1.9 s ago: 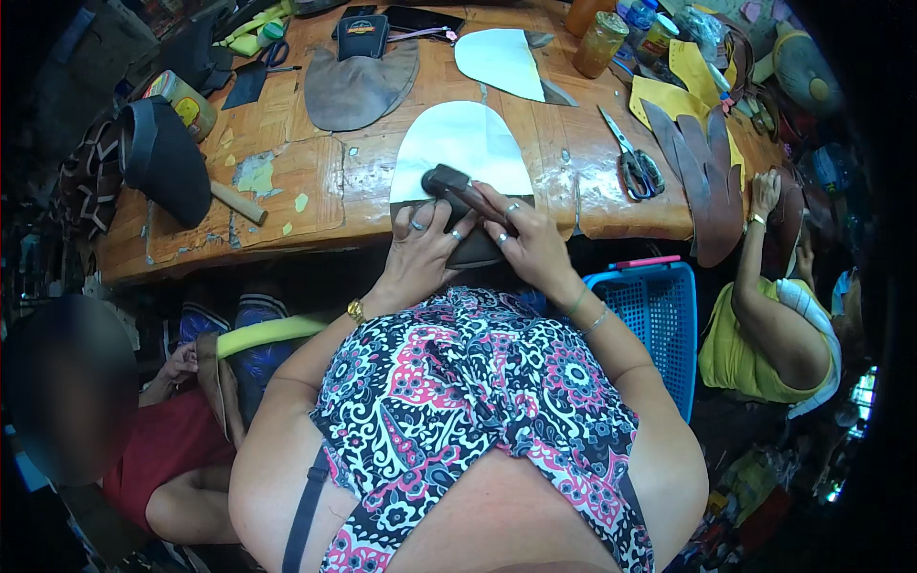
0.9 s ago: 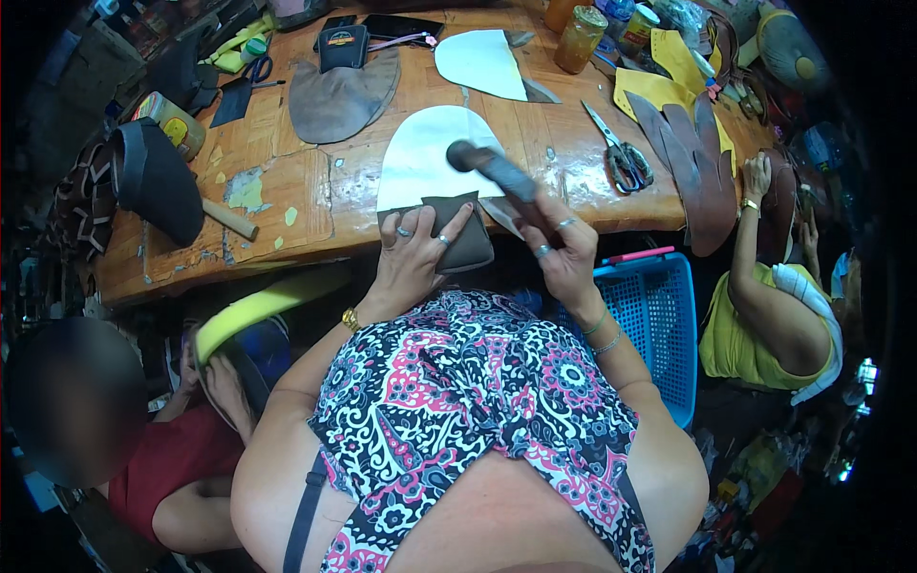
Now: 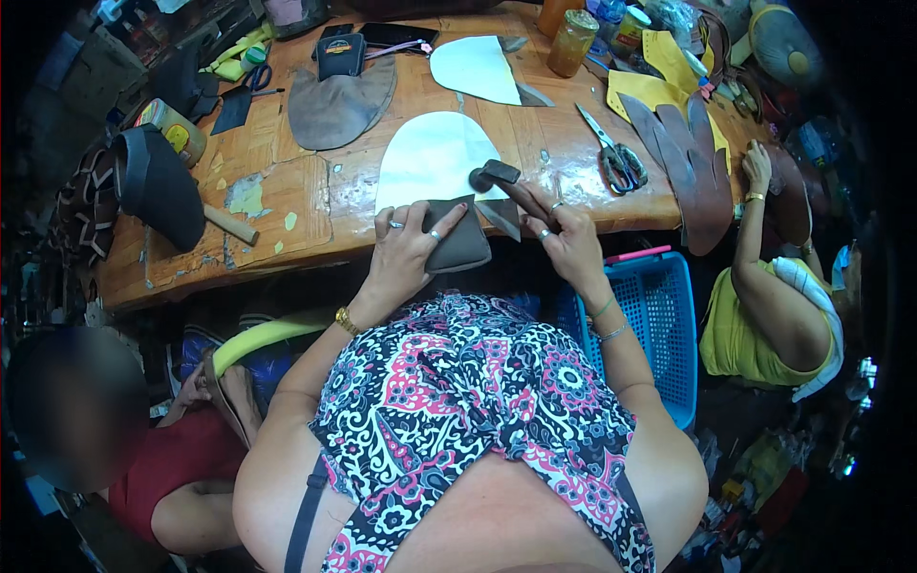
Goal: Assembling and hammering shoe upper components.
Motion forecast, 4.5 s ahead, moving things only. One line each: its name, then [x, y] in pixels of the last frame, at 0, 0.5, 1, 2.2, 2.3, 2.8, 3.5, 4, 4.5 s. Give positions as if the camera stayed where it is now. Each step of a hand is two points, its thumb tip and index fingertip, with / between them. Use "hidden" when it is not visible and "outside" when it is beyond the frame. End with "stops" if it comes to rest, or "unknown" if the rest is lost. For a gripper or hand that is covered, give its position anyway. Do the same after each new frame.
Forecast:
wooden-handled hammer: [521, 196] [583, 163] stops
brown leather vamp with attached black tongue: [440, 180] [438, 182] [435, 195] [342, 94] [334, 92] stops
brown leather vamp with white lining: [480, 69] [480, 69] [480, 69] [480, 69] [480, 69] [480, 69] [480, 69] [480, 69] [468, 87]
black shoe tongue with logo: hidden hidden hidden hidden hidden [572, 307] [622, 299] [464, 134] [367, 138]
left hand: [444, 255]/[464, 209] [408, 154]/[404, 125] [319, 159]/[392, 142] [320, 78]/[313, 55] [305, 83]/[294, 68] [301, 63]/[263, 41] [504, 187]/[535, 138] [478, 135]/[441, 55] [358, 147]/[351, 104]
right hand: [531, 221]/[529, 187] [528, 167]/[533, 128] [481, 175]/[484, 153] [578, 217]/[572, 194] [595, 233]/[590, 211] [622, 341]/[629, 332] [632, 319]/[644, 296] [529, 100]/[538, 78] [464, 146]/[479, 112]

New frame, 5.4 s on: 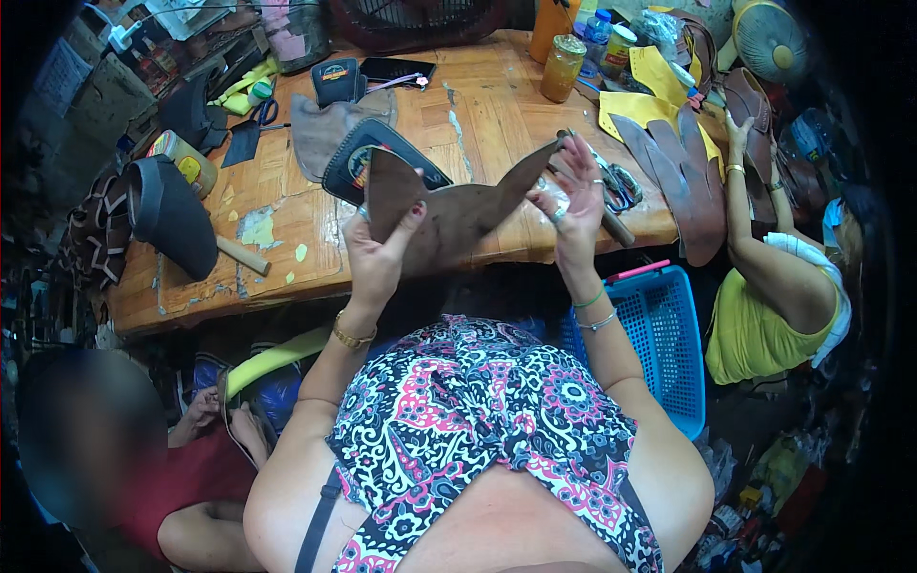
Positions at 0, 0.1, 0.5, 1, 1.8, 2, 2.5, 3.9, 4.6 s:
brown leather vamp with white lining: [451, 222] [462, 233] [474, 249] [451, 281] [455, 272] [457, 273] [459, 271] [468, 264] [472, 265]
black shoe tongue with logo: [370, 163] [371, 159] [394, 169] [424, 188] [426, 195] [426, 195] [425, 195] [425, 198] [417, 193]
left hand: [422, 210]/[420, 182] [413, 207]/[409, 176] [374, 182]/[413, 164] [426, 218]/[438, 198] [414, 245]/[451, 209] [412, 251]/[450, 207] [423, 256]/[448, 207] [438, 252]/[450, 211] [442, 234]/[437, 202]
right hand: [522, 199]/[552, 146] [539, 196]/[553, 138] [518, 222]/[503, 195] [470, 252]/[469, 217] [465, 240]/[478, 210] [467, 239]/[475, 206] [466, 237]/[472, 206] [469, 229]/[473, 207] [479, 229]/[488, 180]

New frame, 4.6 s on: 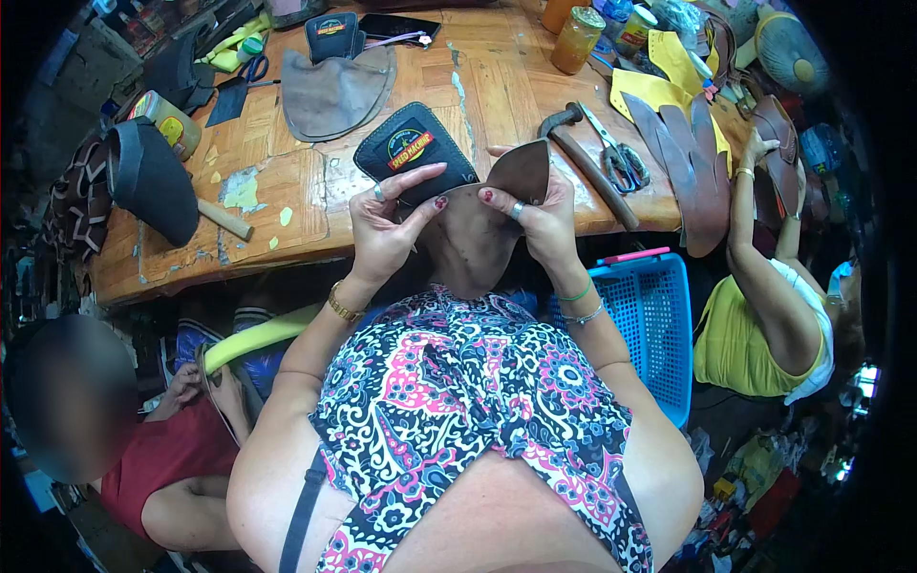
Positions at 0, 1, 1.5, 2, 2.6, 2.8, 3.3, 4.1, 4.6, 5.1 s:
wooden-handled hammer: [587, 166] [587, 166] [587, 166] [587, 166] [587, 166] [580, 160] [602, 136] [520, 175] [485, 197] [478, 192]
brown leather vamp with white lining: [470, 236] [463, 231] [476, 206] [442, 144] stops
black shoe tongue with logo: [415, 156] [444, 134] [457, 177] [449, 215] [454, 214] stops
left hand: [440, 201]/[437, 167] [444, 196]/[383, 87] [409, 175]/[440, 152] [415, 207]/[438, 182] [451, 258]/[459, 187] [453, 248]/[459, 187] [443, 237]/[459, 189] stops
right hand: [481, 198]/[493, 147] [491, 182]/[505, 156] [499, 169]/[497, 143] [491, 191]/[471, 178] [517, 218]/[488, 172] [568, 183]/[569, 140] [581, 169]/[600, 125] [523, 206]/[530, 161] [499, 219]/[490, 173] [496, 211]/[480, 167]

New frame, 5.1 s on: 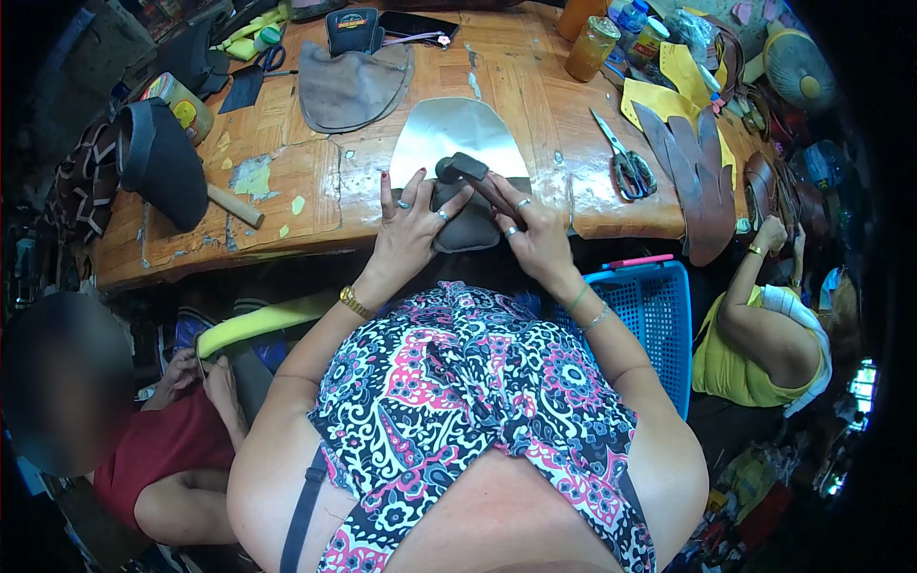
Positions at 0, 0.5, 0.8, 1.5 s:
wooden-handled hammer: [490, 193] [484, 198] [517, 175] [494, 171]
right hand: [505, 214]/[493, 169] [495, 222]/[485, 175] [512, 200]/[526, 153] [489, 204]/[481, 155]

